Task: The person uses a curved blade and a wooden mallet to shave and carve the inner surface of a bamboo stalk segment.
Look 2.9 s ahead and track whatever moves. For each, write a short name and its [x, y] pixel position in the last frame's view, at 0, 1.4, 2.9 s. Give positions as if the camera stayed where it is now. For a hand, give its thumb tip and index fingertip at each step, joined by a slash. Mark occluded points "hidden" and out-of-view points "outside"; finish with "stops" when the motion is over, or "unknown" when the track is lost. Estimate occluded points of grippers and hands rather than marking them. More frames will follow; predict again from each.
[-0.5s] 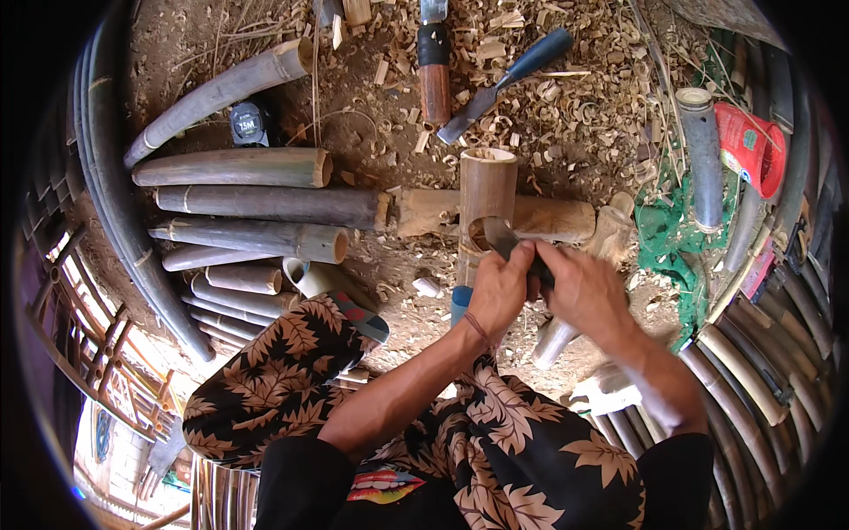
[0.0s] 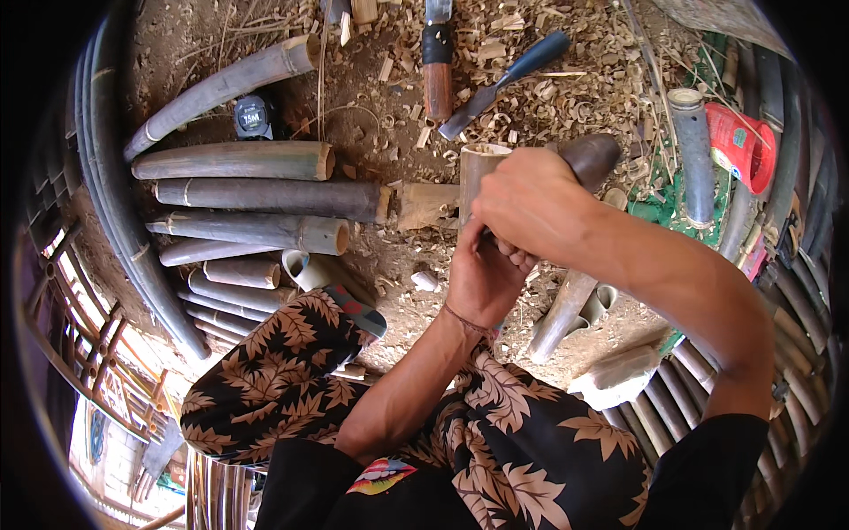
curved carving knife with dark handle: [547, 192] [441, 289] [487, 187]
left hand: [478, 211]/[506, 212] [397, 306]/[403, 287] [489, 188]/[482, 186]
right hand: [518, 228]/[525, 222] [470, 279]/[453, 275] [517, 224]/[498, 205]

